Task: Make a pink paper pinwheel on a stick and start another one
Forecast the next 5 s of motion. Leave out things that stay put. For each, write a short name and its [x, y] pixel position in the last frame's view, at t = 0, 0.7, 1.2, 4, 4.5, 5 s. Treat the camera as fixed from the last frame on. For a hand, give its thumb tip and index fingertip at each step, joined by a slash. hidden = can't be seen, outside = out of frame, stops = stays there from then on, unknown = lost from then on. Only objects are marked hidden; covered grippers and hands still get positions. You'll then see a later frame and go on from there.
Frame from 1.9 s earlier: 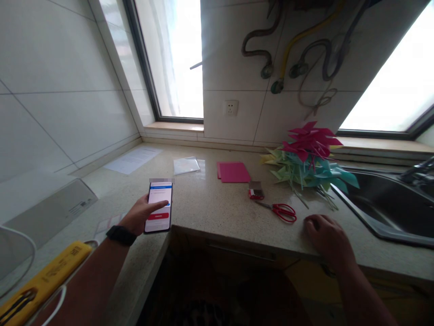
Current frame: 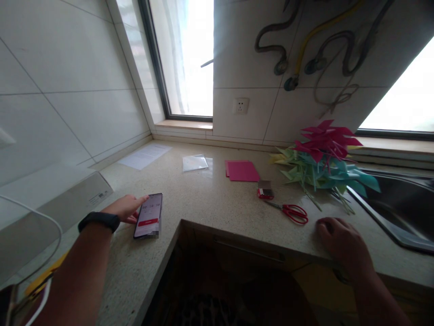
left hand: [155, 198]/[146, 206] [212, 222]/[208, 228] [224, 253]/[222, 249] unknown
right hand: [321, 225]/[319, 225] [321, 225]/[319, 224] [321, 225]/[319, 224] [317, 221]/[323, 214] unknown

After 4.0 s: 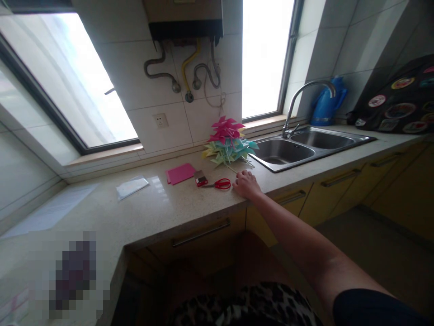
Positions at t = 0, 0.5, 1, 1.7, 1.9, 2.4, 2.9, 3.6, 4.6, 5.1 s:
red-handled scissors: [218, 185] [218, 185] [218, 185] [211, 185] [201, 187] [207, 178] [210, 174] stops
small red box of pins: [201, 178] [201, 178] [201, 178] [201, 178] [201, 178] [207, 173] [211, 169] stops

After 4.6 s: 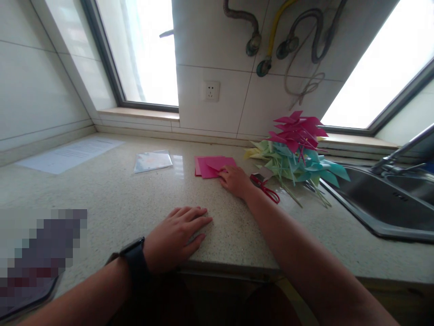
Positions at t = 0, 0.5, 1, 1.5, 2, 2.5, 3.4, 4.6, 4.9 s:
pink square paper sheet: [218, 166] [214, 165] [218, 166] [229, 164] [233, 236] [226, 224] stops
left hand: [204, 236]/[215, 221] [203, 236]/[215, 221] [203, 236]/[214, 221] [202, 235]/[213, 221] [212, 256]/[222, 237] [214, 267]/[227, 236] [212, 266]/[224, 231] stops
right hand: [219, 181]/[218, 173] [222, 174]/[222, 166] [218, 178]/[218, 170] [243, 167]/[239, 161] [261, 248]/[251, 246] [257, 267]/[241, 252] [249, 287]/[232, 269] stops

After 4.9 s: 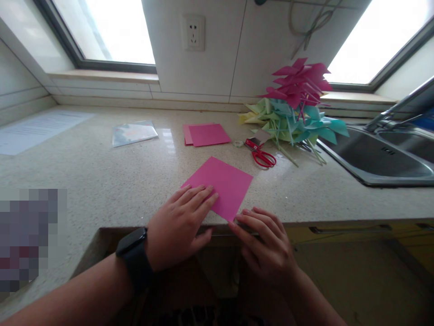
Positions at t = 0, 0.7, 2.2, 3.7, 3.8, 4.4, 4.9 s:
left hand: [210, 227]/[220, 196] [210, 227]/[220, 197] [210, 227]/[220, 196] [211, 234]/[228, 207] [212, 233]/[225, 202] [207, 230]/[223, 193] [205, 229]/[222, 190]
right hand: [245, 240]/[231, 226] [245, 236]/[230, 223] [241, 232]/[230, 224] [236, 234]/[228, 214] [235, 233]/[228, 212] [226, 227]/[224, 195] [219, 227]/[221, 192]

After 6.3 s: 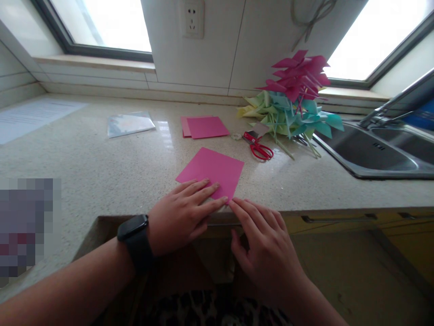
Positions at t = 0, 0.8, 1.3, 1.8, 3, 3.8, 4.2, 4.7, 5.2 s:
left hand: [207, 219]/[227, 200] [206, 220]/[224, 199] [208, 221]/[224, 200] [208, 222]/[224, 199] [207, 219]/[216, 203] [207, 221]/[222, 202] [208, 220]/[224, 203] [209, 221]/[219, 203] [209, 221]/[218, 199]
right hand: [237, 226]/[228, 203] [236, 229]/[228, 204] [232, 227]/[227, 202] [230, 224]/[226, 199] [237, 225]/[227, 205] [236, 221]/[226, 201] [237, 218]/[225, 198] [234, 216]/[223, 193] [230, 218]/[221, 188]

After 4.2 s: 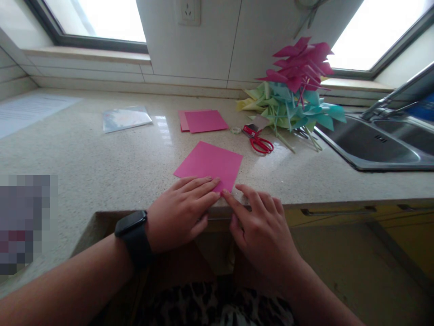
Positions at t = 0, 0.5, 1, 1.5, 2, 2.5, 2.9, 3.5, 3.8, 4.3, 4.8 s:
right hand: [236, 212]/[224, 192] [233, 210]/[222, 187] [229, 212]/[220, 182] [230, 211]/[222, 184] [240, 219]/[227, 200] [237, 214]/[227, 192] [238, 217]/[227, 197] stops

